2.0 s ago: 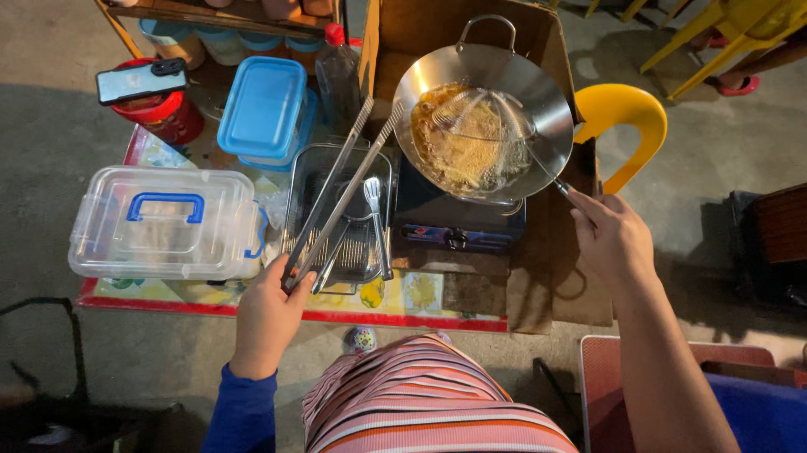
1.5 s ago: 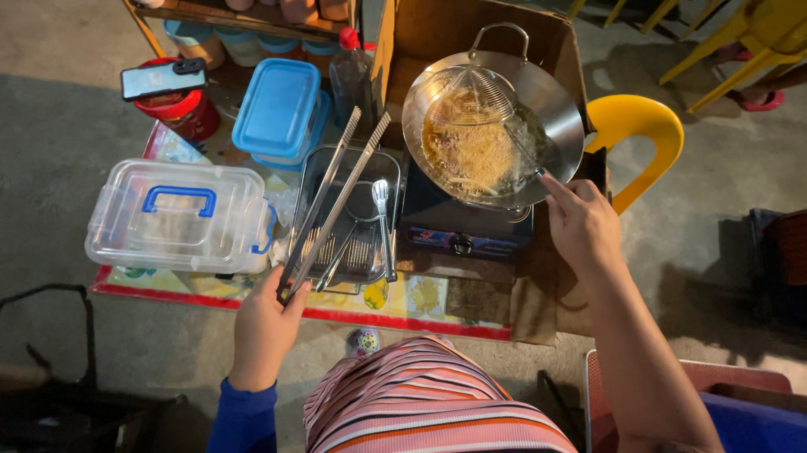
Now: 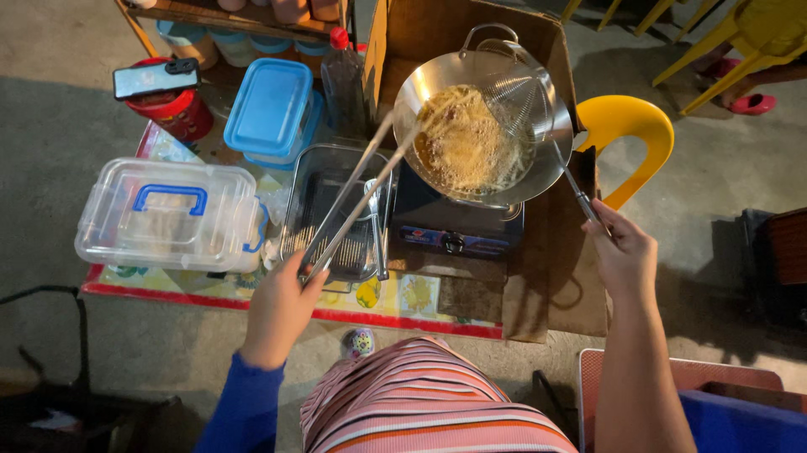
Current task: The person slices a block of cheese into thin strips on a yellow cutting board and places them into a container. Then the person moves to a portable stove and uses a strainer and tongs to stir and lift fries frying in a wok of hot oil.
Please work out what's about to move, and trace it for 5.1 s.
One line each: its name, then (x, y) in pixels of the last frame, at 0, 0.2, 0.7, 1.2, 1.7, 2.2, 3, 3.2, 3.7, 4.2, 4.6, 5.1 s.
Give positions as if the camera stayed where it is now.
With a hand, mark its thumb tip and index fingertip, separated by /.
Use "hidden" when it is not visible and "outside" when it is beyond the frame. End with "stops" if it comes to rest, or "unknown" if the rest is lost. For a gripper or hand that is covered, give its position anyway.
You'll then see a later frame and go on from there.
long metal tongs: (358, 196) (388, 176) (427, 150) (437, 156) stops
wire mesh strainer with long handle: (532, 113) (541, 113) (540, 126) (535, 126) (554, 131) (556, 135) (562, 112) (549, 104) (551, 132) (546, 107) (539, 112) (565, 110)
left hand: (326, 271)/(309, 253) (357, 238)/(345, 222) (394, 193)/(384, 184) (427, 105)/(419, 107) (481, 69)/(480, 58) (498, 69)/(493, 65) (212, 306)/(210, 318) (245, 318)/(245, 302) (278, 259)/(279, 261) (278, 286)/(270, 271) (352, 208)/(338, 193) (423, 176)/(406, 178)
right hand: (593, 223)/(597, 205) (602, 238)/(607, 218) (609, 261)/(614, 240) (618, 270)/(623, 248) (636, 286)/(641, 262) (639, 293)/(645, 269) (653, 251)/(655, 241) (647, 247)/(645, 232) (610, 263)/(622, 248) (592, 228)/(599, 209) (592, 215)/(597, 196) (612, 209)/(612, 189)

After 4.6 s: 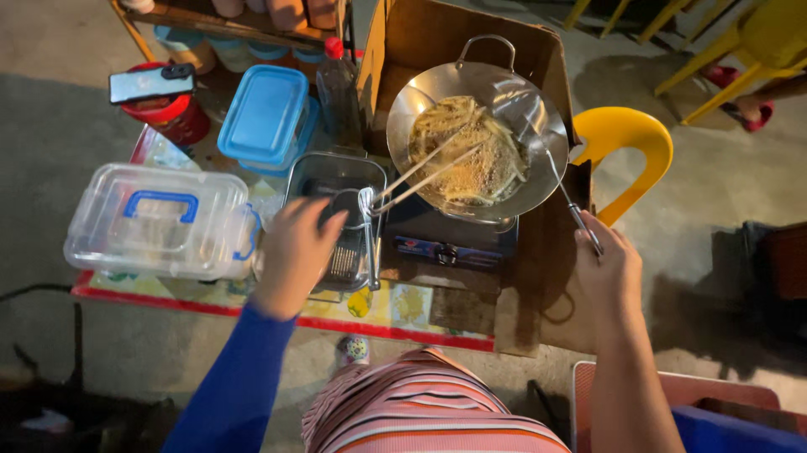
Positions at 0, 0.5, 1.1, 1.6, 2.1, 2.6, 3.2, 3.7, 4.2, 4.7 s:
long metal tongs: (426, 169) (426, 164) (387, 201) (373, 176) (371, 187) (377, 186) (401, 191) (373, 202) (399, 194) (402, 167)
wire mesh strainer with long handle: (530, 126) (556, 125) (514, 159) (493, 146) (518, 117) (510, 133) (509, 152) (522, 137) (519, 159) (525, 139)
batch of French fries: (467, 154) (467, 154) (454, 155) (455, 144) (452, 145) (451, 139) (477, 156) (455, 164) (461, 159) (470, 146)
left hand: (339, 221)/(326, 205) (413, 189)/(395, 191) (361, 224)/(339, 217) (345, 199)/(327, 189) (340, 209)/(319, 203) (362, 208)/(341, 204) (373, 216)/(354, 212) (345, 231)/(327, 221) (374, 214)/(356, 210) (377, 187)/(359, 182)
right hand: (582, 231)/(587, 212) (602, 225)/(603, 205) (580, 241)/(576, 227) (565, 241)/(564, 225) (578, 215)/(578, 194) (578, 212)/(576, 198) (597, 251)/(596, 231) (602, 256)/(602, 233) (580, 251)/(579, 231) (581, 257)/(586, 236)

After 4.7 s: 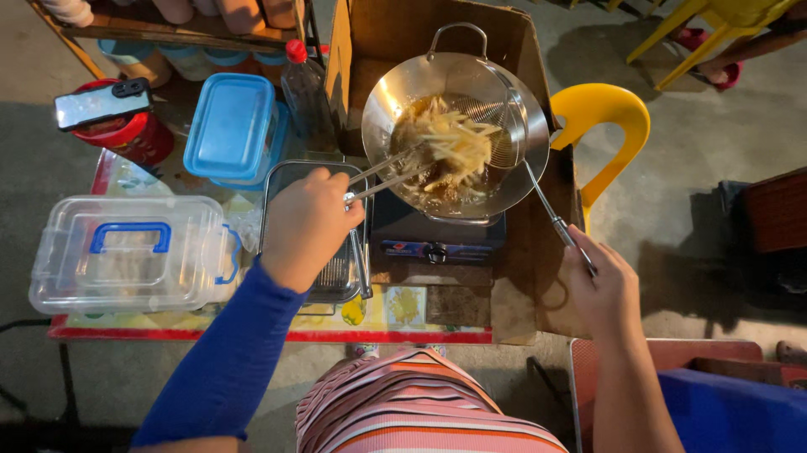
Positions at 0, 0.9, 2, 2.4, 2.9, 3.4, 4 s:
long metal tongs: (381, 176) (311, 180) (377, 190) (382, 187) (372, 189) (359, 192) (375, 184)
wire mesh strainer with long handle: (504, 133) (443, 135) (484, 155) (508, 136) (504, 104) (522, 101) (481, 151)
batch of French fries: (449, 143) (423, 156) (437, 161) (462, 144) (444, 149) (447, 148) (433, 151)
left hand: (356, 201)/(337, 198) (268, 216)/(251, 194) (353, 219)/(330, 215) (348, 220)/(333, 207) (336, 230)/(319, 209) (327, 224)/(310, 208) (344, 214)/(325, 210)
right hand: (571, 250)/(574, 228) (521, 229)/(521, 210) (573, 245)/(567, 231) (575, 238)/(576, 218) (585, 233)/(584, 211) (579, 211)/(581, 193) (559, 244)/(555, 230)

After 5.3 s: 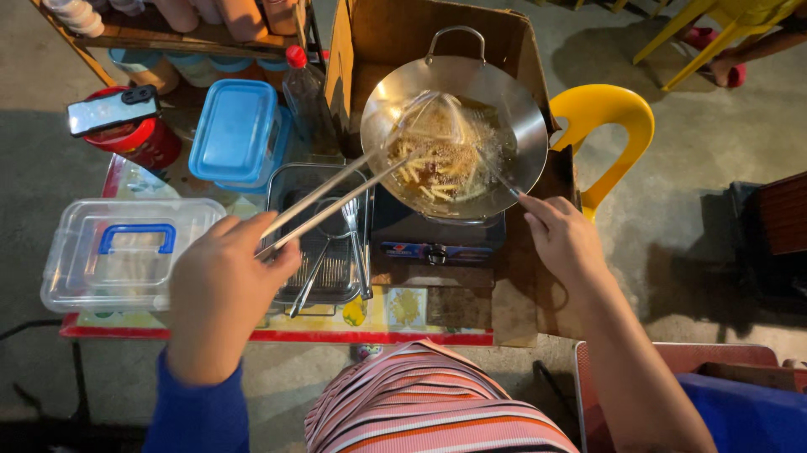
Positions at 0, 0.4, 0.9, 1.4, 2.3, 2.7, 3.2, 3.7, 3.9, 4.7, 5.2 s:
long metal tongs: (335, 195) (334, 230) (328, 190) (334, 185) (345, 211) (348, 214) (345, 213) (340, 213) (335, 213) (344, 216) (332, 222)
wire mesh strainer with long handle: (449, 131) (479, 158) (502, 164) (478, 184) (507, 129) (487, 144) (491, 129) (499, 112) (470, 125) (526, 112) (476, 160)
left hand: (292, 243)/(274, 218) (291, 263)/(276, 237) (276, 238)/(257, 217) (285, 227)/(266, 206) (299, 252)/(283, 225) (308, 254)/(290, 228) (308, 256)/(290, 235) (305, 264)/(287, 242) (299, 268)/(280, 245) (307, 261)/(290, 239) (294, 275)/(273, 253)
right hand: (529, 216)/(523, 197) (577, 230)/(569, 210) (660, 257)/(647, 230) (610, 260)/(599, 237) (548, 254)/(551, 228) (525, 264)/(530, 239) (545, 254)/(554, 234) (543, 215)/(547, 201) (536, 223)/(533, 209) (581, 237)/(589, 216) (548, 242)/(540, 233)

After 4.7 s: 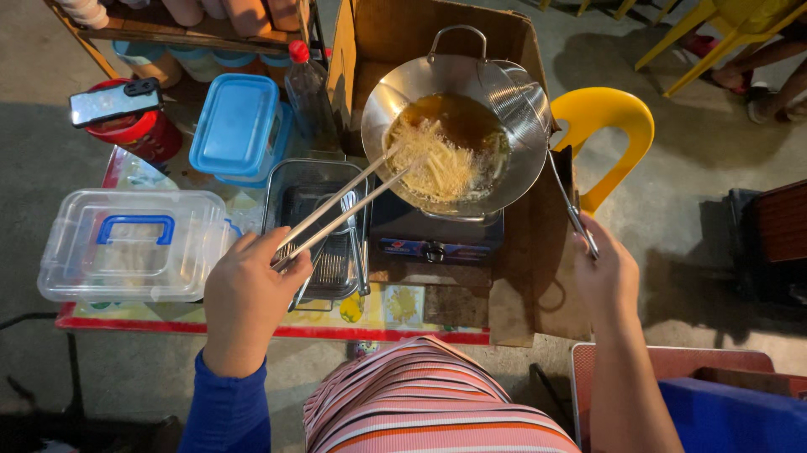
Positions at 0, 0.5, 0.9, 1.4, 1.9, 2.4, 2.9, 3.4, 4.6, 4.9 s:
long metal tongs: (340, 209) (329, 214) (330, 217) (346, 220) (348, 217) (354, 215) (348, 210) (357, 213) stops
wire mesh strainer with long handle: (525, 111) (474, 159) (479, 129) (498, 113) (496, 121) (492, 132) (491, 136) (495, 136) (484, 138) (486, 139)
batch of French fries: (439, 161) (429, 156) (441, 136) (432, 141) (445, 142) (430, 137) (441, 147) (440, 142) (446, 145) (439, 143)
left hand: (303, 253)/(286, 230) (289, 266)/(269, 243) (286, 273)/(267, 248) (305, 265)/(288, 242) (306, 263)/(288, 240) (317, 256)/(300, 234) stops
right hand: (577, 237)/(585, 215) (544, 242)/(537, 232) (543, 228)/(542, 213) (559, 241)/(567, 217) (549, 255)/(558, 231) (553, 264)/(562, 241) (546, 259)/(555, 237) (550, 266)/(559, 244) (545, 271)/(554, 249) (544, 274)/(552, 252)

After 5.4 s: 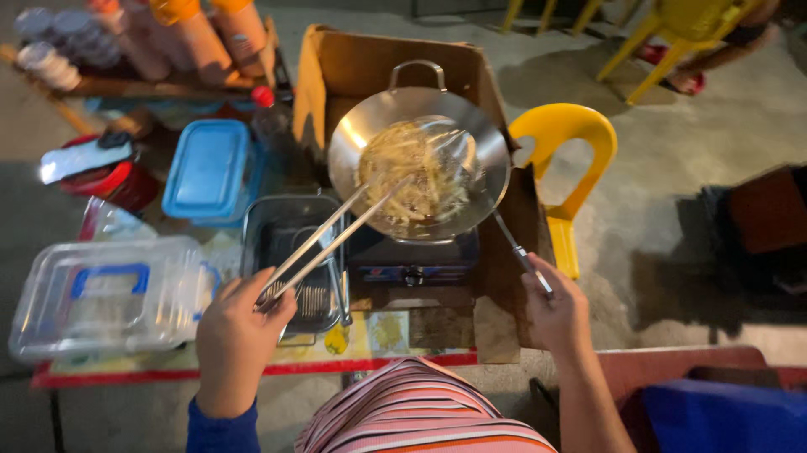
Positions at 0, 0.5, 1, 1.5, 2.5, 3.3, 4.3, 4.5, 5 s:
long metal tongs: (328, 242) (304, 248) (288, 242) (316, 236) (313, 229) (314, 230) (303, 241) stops
wire mesh strainer with long handle: (456, 159) (470, 128) (420, 162) (450, 187) (436, 201) (431, 196) (467, 148) (475, 125) (452, 145)
batch of French fries: (409, 174) (407, 173) (406, 179) (419, 188) (420, 161) (424, 158) (404, 162) (409, 162) (404, 178)
left hand: (290, 294)/(270, 273) (270, 305)/(246, 285) (248, 320)/(223, 297) (274, 296)/(251, 277) (271, 289)/(250, 269) (273, 287)/(253, 265) (268, 291)/(247, 273) (269, 296)/(246, 277) (265, 303)/(241, 285)
right hand: (527, 278)/(533, 257) (530, 220)/(536, 203) (501, 229)/(497, 210) (561, 253)/(546, 235) (564, 248)/(562, 230) (515, 276)/(516, 257) (540, 244)/(543, 225) (529, 230)/(534, 211) (542, 241)/(542, 219)

